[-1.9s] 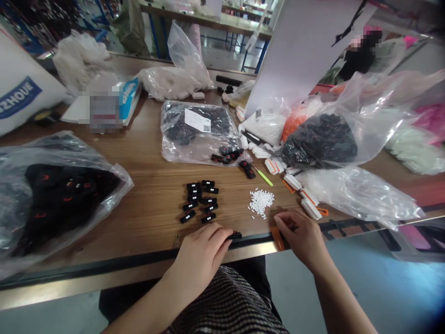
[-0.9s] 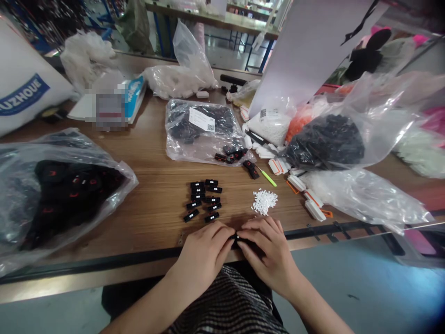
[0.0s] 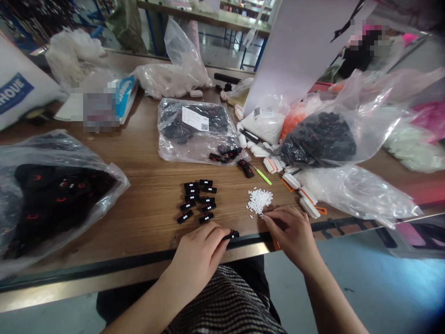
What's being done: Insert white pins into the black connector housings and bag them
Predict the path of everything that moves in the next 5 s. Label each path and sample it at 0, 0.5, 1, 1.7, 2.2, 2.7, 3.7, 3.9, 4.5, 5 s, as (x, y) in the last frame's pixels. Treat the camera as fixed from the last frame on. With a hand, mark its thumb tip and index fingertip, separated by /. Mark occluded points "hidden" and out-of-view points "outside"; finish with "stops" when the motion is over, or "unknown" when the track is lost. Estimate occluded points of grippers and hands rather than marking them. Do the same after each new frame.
black connector housing: (233, 235) (232, 234) (232, 235) (232, 237) (228, 241) (227, 242) (193, 242) (187, 231) stops
black connector housing: (248, 171) (248, 171) (248, 171) (248, 171) (248, 171) (248, 171) (248, 171) (248, 171) (245, 241) (234, 240)
left hand: (257, 239)/(264, 234) (258, 240)/(264, 234) (257, 239)/(264, 234) (259, 240)/(264, 234) (257, 240)/(263, 236) (257, 239)/(262, 237) (222, 246)/(228, 239) (211, 236)/(216, 227) (257, 245)/(268, 232) (266, 240)/(270, 239)
right hand: (299, 215)/(299, 216) (299, 218)/(303, 225) (295, 219)/(301, 230) (289, 227)/(290, 233) (268, 234)/(268, 241) (266, 235)/(264, 240) (295, 201)/(292, 201) (289, 174)/(291, 173) (270, 236)/(271, 234) (302, 215)/(300, 216)

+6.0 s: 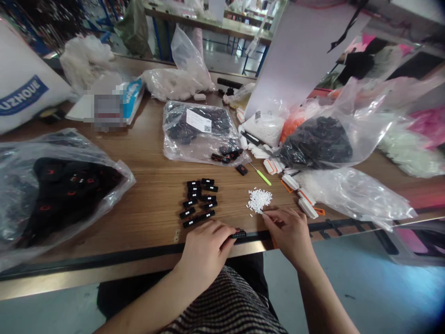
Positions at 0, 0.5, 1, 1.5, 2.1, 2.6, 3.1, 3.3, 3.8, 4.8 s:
right hand: (299, 213)/(297, 215) (276, 236)/(274, 240) (278, 236)/(270, 235) (276, 241)/(269, 238) (291, 218)/(284, 218) (290, 217)/(283, 217) (287, 218)/(286, 224) (281, 230)/(281, 237) (277, 234)/(274, 239) (279, 237)/(271, 238)

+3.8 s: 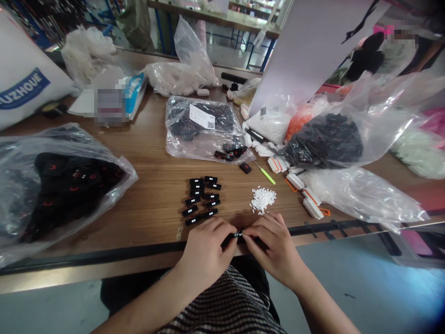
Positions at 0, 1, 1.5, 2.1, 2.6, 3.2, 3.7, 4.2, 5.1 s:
black connector housing: (238, 236) (239, 235) (241, 235) (231, 184) (230, 179) stops
black connector housing: (245, 168) (245, 168) (245, 168) (245, 168) (244, 173) (243, 228) (243, 229) (242, 228) (237, 230)
left hand: (265, 234)/(269, 236) (264, 236)/(269, 236) (264, 235)/(269, 236) (269, 238)/(265, 244) (268, 236)/(266, 242) (269, 234)/(276, 230) (270, 233)/(276, 229) (270, 233)/(276, 228) (264, 233)/(269, 231)
right hand: (281, 233)/(278, 238) (283, 237)/(274, 238) (281, 238)/(275, 233) (271, 184)/(270, 185) (283, 172)/(281, 170) (305, 211)/(300, 211) (313, 199)/(310, 203) (314, 201)/(312, 205) (276, 228)/(275, 235)

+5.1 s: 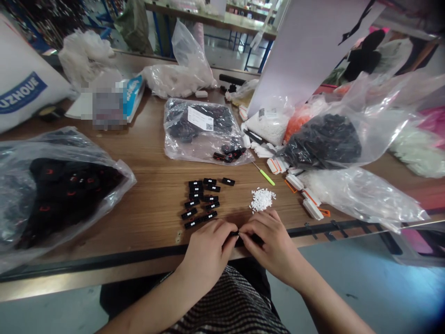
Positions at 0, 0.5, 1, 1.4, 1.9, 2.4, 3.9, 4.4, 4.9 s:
black connector housing: (236, 234) (235, 234) (240, 230) (239, 231) (237, 234) (235, 234) (227, 192) stops
black connector housing: hidden hidden hidden hidden hidden hidden hidden (224, 148) (237, 229)
left hand: (264, 236)/(268, 234) (262, 235)/(268, 233) (266, 235)/(269, 234) (266, 235)/(270, 234) (265, 235)/(269, 233) (263, 236)/(269, 234) (270, 241)/(268, 245) (270, 241)/(267, 244) (267, 237)/(274, 220)
right hand: (275, 230)/(274, 237) (275, 236)/(269, 238) (313, 191)/(310, 194) (301, 205)/(300, 210) (278, 231)/(275, 238) (278, 237)/(271, 237) (263, 152)/(260, 151) (266, 149)/(260, 150) (278, 231)/(269, 205)

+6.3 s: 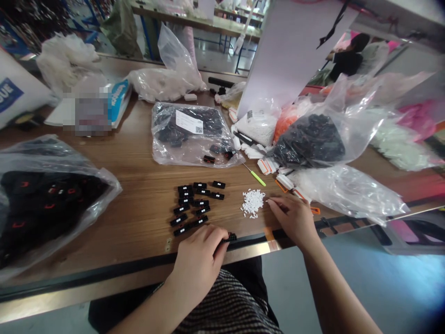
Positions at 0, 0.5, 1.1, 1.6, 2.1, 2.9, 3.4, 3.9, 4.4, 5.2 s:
black connector housing: (230, 238) (230, 239) (226, 243) (225, 243) (224, 244) stops
right hand: (306, 199)/(303, 200) (296, 208)/(294, 209) (268, 238)/(263, 243) (268, 237)/(263, 242) (268, 240)/(260, 237) (256, 218)/(257, 226) (263, 228)/(265, 236) (265, 239)/(263, 246) (265, 239)/(261, 242) (268, 240)/(266, 247)

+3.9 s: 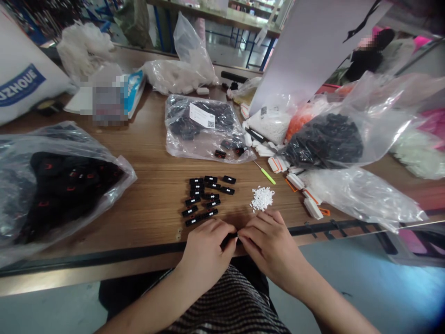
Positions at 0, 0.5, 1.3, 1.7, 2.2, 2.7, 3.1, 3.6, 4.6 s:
right hand: (276, 233)/(273, 240) (275, 233)/(271, 236) (278, 234)/(276, 241) (277, 236)/(274, 240) (281, 234)/(281, 243) (276, 233)/(277, 245) (275, 233)/(273, 241) (281, 239)/(271, 238) (314, 191)/(313, 195)

